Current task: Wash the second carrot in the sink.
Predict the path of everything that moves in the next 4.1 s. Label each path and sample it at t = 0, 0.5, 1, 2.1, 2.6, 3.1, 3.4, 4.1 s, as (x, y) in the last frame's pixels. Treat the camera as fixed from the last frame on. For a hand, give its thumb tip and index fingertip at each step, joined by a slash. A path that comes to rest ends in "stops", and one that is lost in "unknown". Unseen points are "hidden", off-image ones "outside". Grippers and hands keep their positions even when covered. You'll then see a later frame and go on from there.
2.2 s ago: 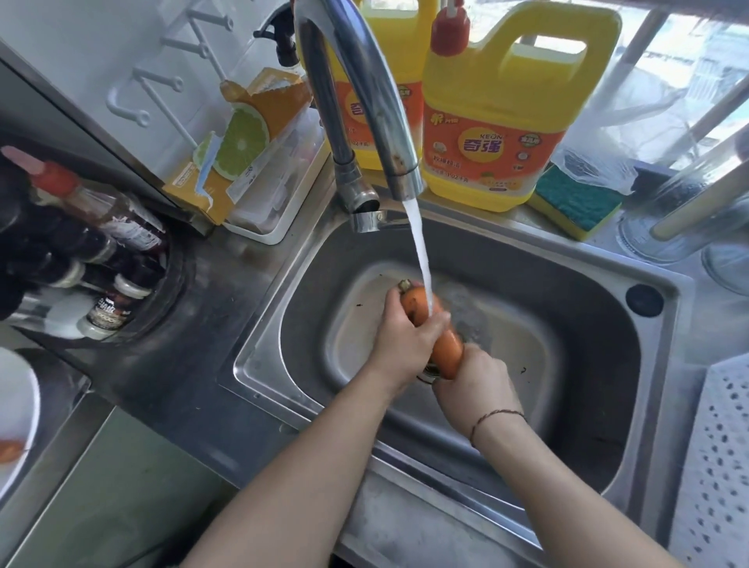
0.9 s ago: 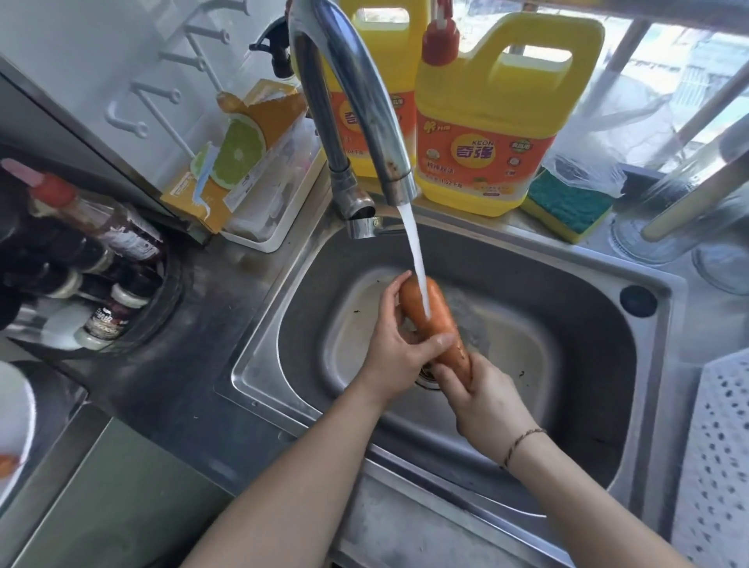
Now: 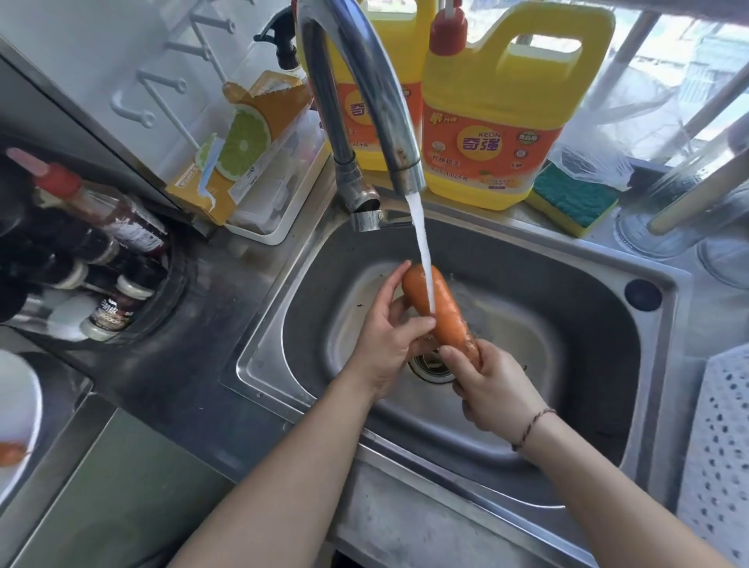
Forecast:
orange carrot: (449, 326) (447, 330) (447, 326) (436, 343) (442, 347) (440, 349) (441, 349) (448, 350)
left hand: (439, 321)/(416, 268) (426, 322)/(415, 274) (437, 319)/(418, 271) (419, 292)/(413, 276) (423, 285)/(407, 287) (415, 289)/(406, 291) (406, 289)/(409, 286) (437, 301)/(422, 287)
right hand: (441, 347)/(453, 367) (436, 351)/(448, 371) (438, 349)/(449, 367) (425, 364)/(435, 384) (434, 377)/(453, 391) (432, 381)/(451, 386) (432, 382)/(454, 389) (440, 378)/(469, 386)

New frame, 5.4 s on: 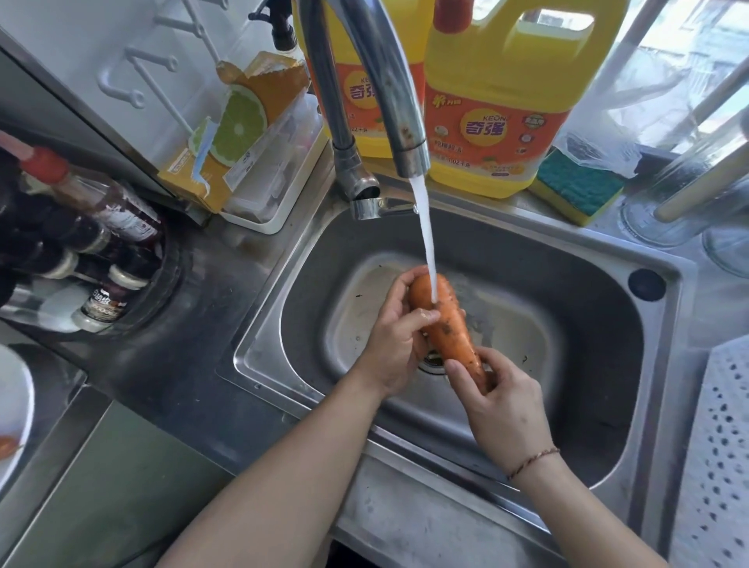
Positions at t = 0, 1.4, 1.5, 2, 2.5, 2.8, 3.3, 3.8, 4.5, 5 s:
left hand: (442, 315)/(436, 270) (446, 311)/(443, 270) (441, 300)/(439, 266) (433, 311)/(433, 271) (440, 306)/(439, 273) (437, 315)/(438, 275) (437, 301)/(436, 272) (433, 302)/(428, 281) (424, 295)/(425, 282) (429, 304)/(422, 280)
right hand: (447, 361)/(457, 357) (450, 358)/(456, 359) (447, 358)/(456, 358) (450, 359)/(466, 348) (450, 365)/(468, 353) (451, 365)/(470, 352) (451, 363)/(469, 352) (446, 376)/(472, 361) stops

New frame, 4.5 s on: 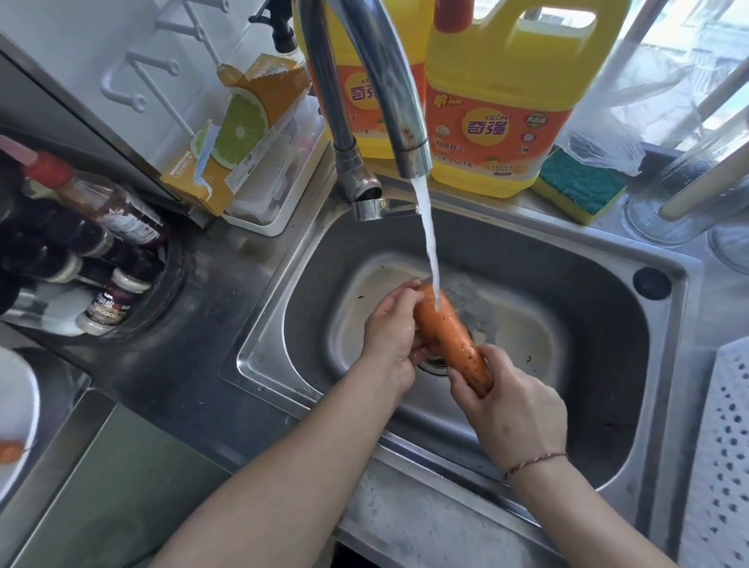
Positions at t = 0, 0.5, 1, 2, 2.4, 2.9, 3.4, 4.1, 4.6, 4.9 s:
orange carrot: (456, 344) (454, 343) (452, 348) (444, 359) (455, 344) (458, 346) (466, 342) (460, 348) (463, 350) (460, 354)
left hand: (427, 295)/(428, 283) (432, 305)/(424, 281) (430, 310)/(421, 289) (419, 308)/(409, 293) (432, 304)/(417, 284) (426, 310)/(429, 284) (438, 301)/(449, 277) (439, 303)/(438, 283) (427, 316)/(438, 287) (429, 318)/(434, 295)
right hand: (448, 381)/(476, 364) (448, 381)/(475, 361) (445, 384)/(474, 368) (442, 381)/(446, 393) (452, 371)/(464, 368) (459, 376)/(470, 369) (466, 370)/(480, 364) (462, 386)/(485, 385) (464, 376)/(480, 366) (462, 379)/(477, 369)

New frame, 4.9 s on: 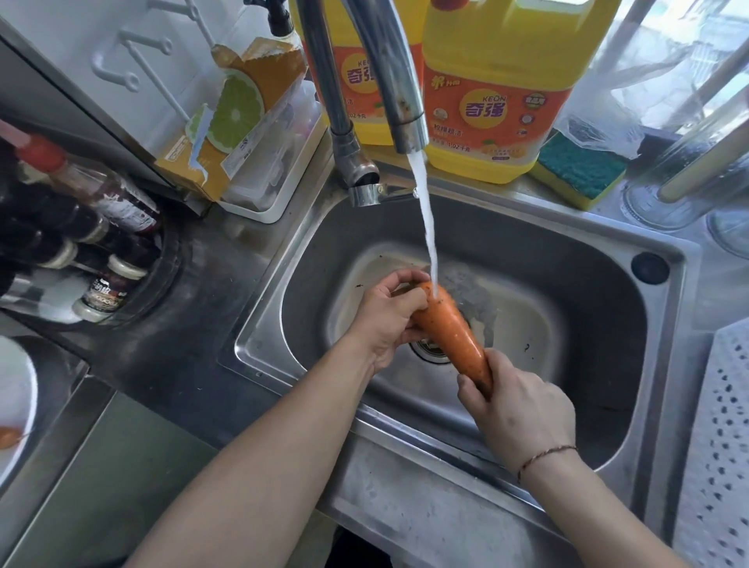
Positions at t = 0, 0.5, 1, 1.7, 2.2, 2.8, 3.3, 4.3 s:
left hand: (427, 304)/(432, 280) (433, 300)/(437, 271) (432, 305)/(437, 270) (436, 299)/(439, 267) (432, 290)/(432, 270) (442, 295)/(437, 275) (443, 300)/(436, 273) (426, 267)/(424, 279)
right hand: (459, 363)/(475, 354) (462, 359)/(477, 352) (461, 359)/(475, 359) (464, 357)/(479, 359) (457, 359)/(475, 358) (461, 366)/(480, 368) (460, 379)/(484, 379) (455, 370)/(476, 376)

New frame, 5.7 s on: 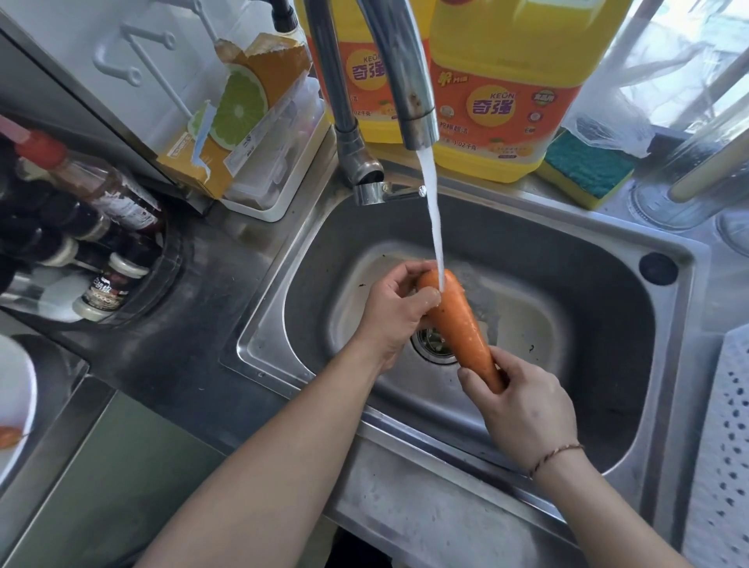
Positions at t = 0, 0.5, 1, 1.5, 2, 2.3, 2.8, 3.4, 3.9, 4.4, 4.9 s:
orange carrot: (462, 331) (461, 324) (457, 329) (462, 322) (460, 316) (460, 315) (458, 315) (460, 320) (456, 320) (446, 319) (431, 307)
left hand: (439, 297)/(441, 270) (434, 294)/(439, 261) (439, 280)/(434, 268) (442, 294)/(437, 259) (444, 294)/(440, 256) (445, 292)/(439, 256) (438, 297)/(439, 256) (443, 297)/(441, 258) (454, 289)/(437, 253) (454, 291)/(434, 255) (410, 234)/(390, 246)
right hand: (461, 366)/(468, 369) (459, 361)/(468, 371) (457, 366)/(472, 374) (460, 358)/(465, 373) (458, 350)/(461, 363) (457, 347)/(462, 365) (458, 347)/(461, 365) (458, 351)/(466, 371) (454, 352)/(466, 377) (441, 343)/(446, 368) (437, 336)/(433, 334)

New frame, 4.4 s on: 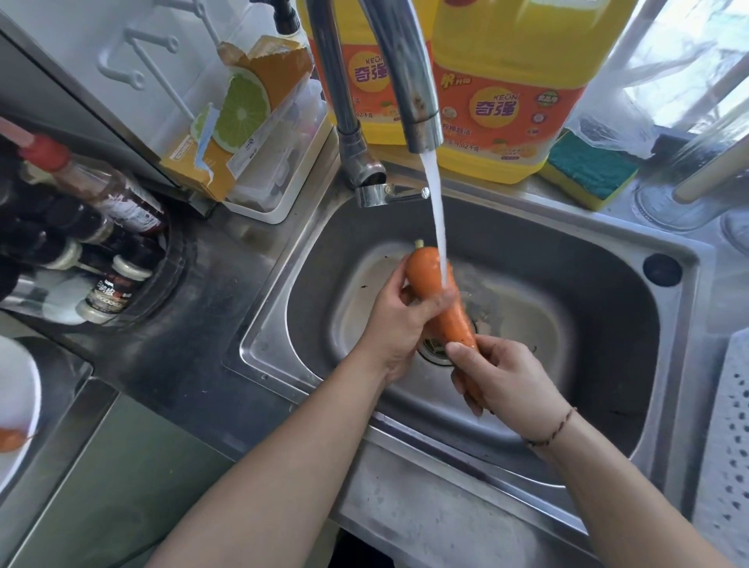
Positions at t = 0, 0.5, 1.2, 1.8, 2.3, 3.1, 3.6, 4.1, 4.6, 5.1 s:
orange carrot: (449, 321) (434, 309) (440, 297) (449, 312) (442, 310) (447, 313) (449, 318) (455, 322) (461, 329) (462, 319)
left hand: (457, 293)/(437, 257) (412, 236)/(392, 248) (407, 226)/(407, 242) (414, 222)/(426, 239) (403, 222)/(419, 234) (404, 231)/(421, 236) (410, 234)/(428, 246) (424, 247)/(431, 257) (419, 245)/(439, 253) (408, 247)/(421, 245)
right hand: (444, 345)/(449, 370) (440, 338)/(436, 336) (437, 271)/(429, 298) (445, 300)/(430, 301) (436, 299)/(425, 306) (439, 294)/(426, 310) (438, 291)/(428, 311) (441, 254)/(434, 310) (438, 290)/(435, 305) (451, 295)/(433, 303)

